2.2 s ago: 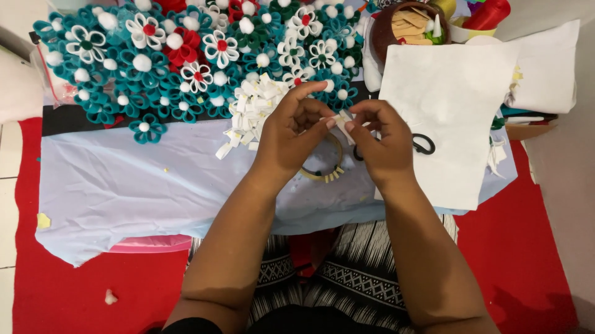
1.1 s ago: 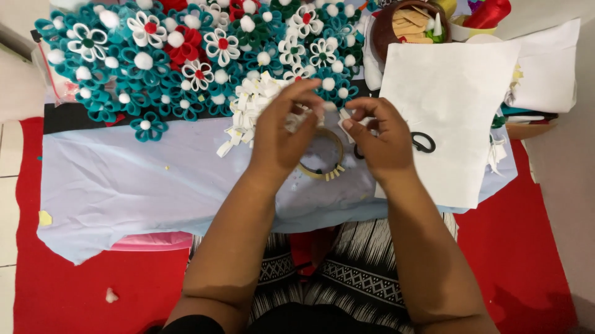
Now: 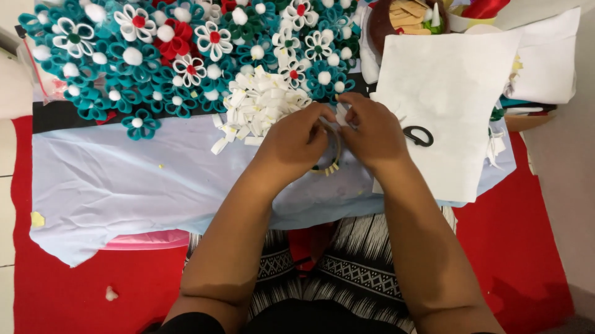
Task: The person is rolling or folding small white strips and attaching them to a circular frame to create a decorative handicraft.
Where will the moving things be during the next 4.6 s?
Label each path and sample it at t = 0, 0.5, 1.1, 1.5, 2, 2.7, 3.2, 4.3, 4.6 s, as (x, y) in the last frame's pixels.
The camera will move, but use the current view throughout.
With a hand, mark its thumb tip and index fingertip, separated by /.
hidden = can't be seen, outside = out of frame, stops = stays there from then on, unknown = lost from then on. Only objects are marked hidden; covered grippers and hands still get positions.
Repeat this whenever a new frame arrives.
small white felt strip: hidden (353, 109) (342, 109) (328, 111) (338, 112) (336, 119) (342, 120) (327, 112) (329, 112)
left hand: (320, 134)/(332, 123) (318, 132)/(326, 120) (340, 113)/(341, 104) (319, 97)/(325, 95) (336, 113)/(332, 88) (331, 115)/(321, 82) (342, 122)/(331, 90) (336, 116)/(316, 76) (336, 115)/(315, 74)
right hand: (342, 129)/(339, 101) (356, 113)/(362, 82) (359, 106)/(370, 79) (329, 124)/(363, 81) (338, 121)/(372, 89) (332, 130)/(367, 96) (337, 121)/(371, 98) (353, 114)/(358, 105) (346, 116)/(344, 128)

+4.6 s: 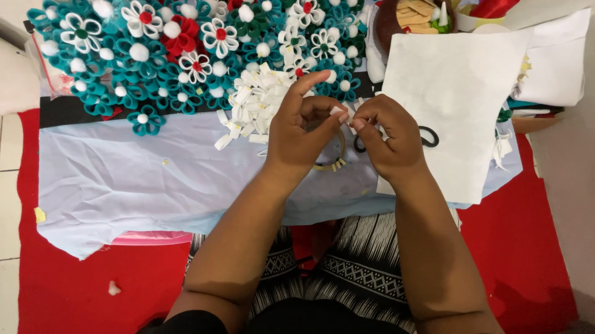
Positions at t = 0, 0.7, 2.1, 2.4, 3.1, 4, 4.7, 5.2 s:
roll of yellowish tape: (324, 148) (324, 148) (324, 148) (324, 148) (334, 141) stops
small white felt strip: (339, 112) (343, 108) (277, 102) hidden hidden hidden hidden hidden
small white felt strip: hidden hidden hidden hidden (364, 108) (351, 119) (347, 117) (347, 122)
left hand: (346, 115)/(326, 73) (344, 111)/(324, 73) (295, 88)/(282, 57) (305, 95)/(315, 72) (319, 142)/(328, 131) (347, 125)/(353, 104) (337, 111)/(329, 84) (340, 116)/(334, 89)
right hand: (355, 116)/(353, 128) (356, 108)/(370, 104) (353, 124)/(351, 130) (341, 157)/(348, 166) (370, 119)/(369, 103) (354, 124)/(369, 86) (366, 122)/(360, 121) (357, 125)/(350, 133)

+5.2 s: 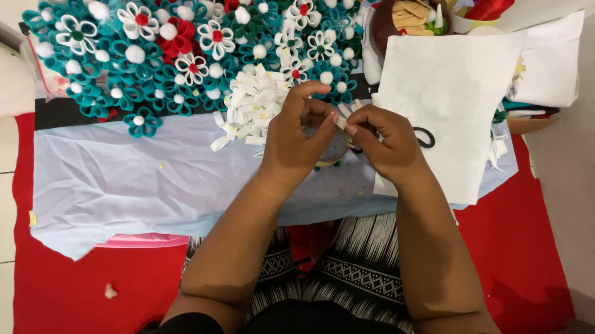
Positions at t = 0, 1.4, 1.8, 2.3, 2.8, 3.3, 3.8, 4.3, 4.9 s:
left hand: (333, 115)/(327, 89) (347, 128)/(343, 94) (333, 113)/(325, 90) (340, 119)/(333, 96) (344, 120)/(340, 93) (320, 116)/(333, 98) (340, 158)/(350, 123) (314, 109)/(323, 94) (341, 117)/(334, 87)
right hand: (351, 125)/(345, 132) (354, 126)/(350, 136) (351, 114)/(360, 112) (350, 113)/(351, 106) (352, 122)/(352, 120) (356, 139)/(354, 144) (364, 121)/(362, 100) (356, 127)/(357, 95) (355, 120)/(371, 95)

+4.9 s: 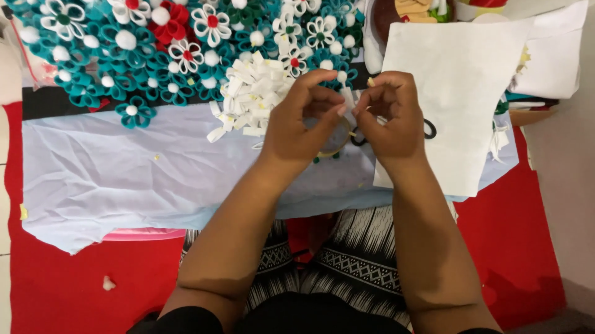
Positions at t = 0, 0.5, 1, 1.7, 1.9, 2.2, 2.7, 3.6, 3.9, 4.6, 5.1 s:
small white felt strip: (348, 100) (325, 95) (323, 97) (335, 99) (331, 96) (331, 98) (334, 98) (328, 101) (330, 103) (338, 101) (266, 76)
small white felt strip: hidden (350, 111) (359, 101) stops
left hand: (341, 106)/(334, 75) (330, 105)/(324, 69) (320, 92)/(322, 84) (336, 100)/(337, 89) (334, 97)/(333, 82) (333, 97)/(328, 79) (338, 100)/(330, 79) (338, 104)/(323, 67) (340, 106)/(326, 69) (341, 104)/(328, 75) (273, 86)/(260, 41)
right hand: (355, 110)/(372, 84) (327, 119)/(357, 71) (370, 92)/(390, 64) (340, 112)/(366, 71) (331, 118)/(362, 70) (331, 115)/(364, 68) (335, 111)/(367, 72) (343, 105)/(341, 110) (344, 104)/(341, 109) (344, 101)/(345, 94) (312, 146)/(301, 139)

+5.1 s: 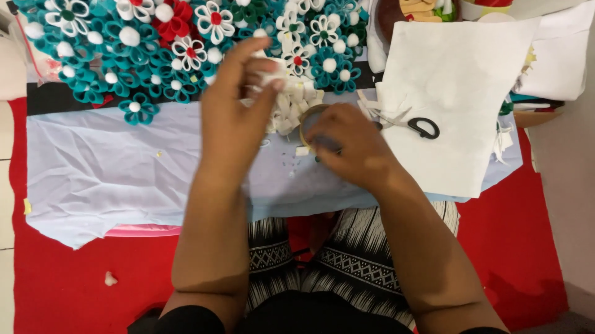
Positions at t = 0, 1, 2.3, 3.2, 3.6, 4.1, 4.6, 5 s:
small white felt strip: (363, 102) (363, 102) (363, 102) (379, 104) (358, 120) (342, 106) (341, 107) (343, 118)
left hand: (279, 85)/(267, 40) (303, 139)/(309, 128) (325, 116)/(343, 103) (338, 111)/(350, 96) (357, 119)/(359, 99) (325, 95)/(337, 93) (341, 104)/(333, 92) (340, 112)/(331, 93)
right hand: (317, 146)/(306, 139) (313, 130)/(310, 137) (323, 133)/(330, 140) (400, 80)/(404, 80) (381, 114)/(381, 114) (371, 96)/(371, 94) (368, 100)/(372, 99) (364, 108)/(366, 106)

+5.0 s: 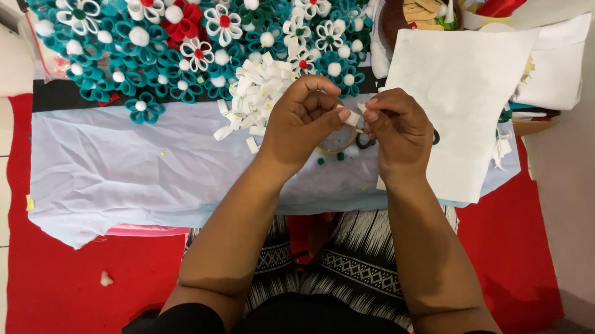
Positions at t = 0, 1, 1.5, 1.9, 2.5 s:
small white felt strip: (351, 117) (340, 121) (341, 112) (343, 105) (349, 111)
right hand: (369, 108)/(371, 107) (351, 119)/(345, 121) (353, 120)/(357, 108) (358, 108)/(357, 101) (355, 114)/(356, 111)

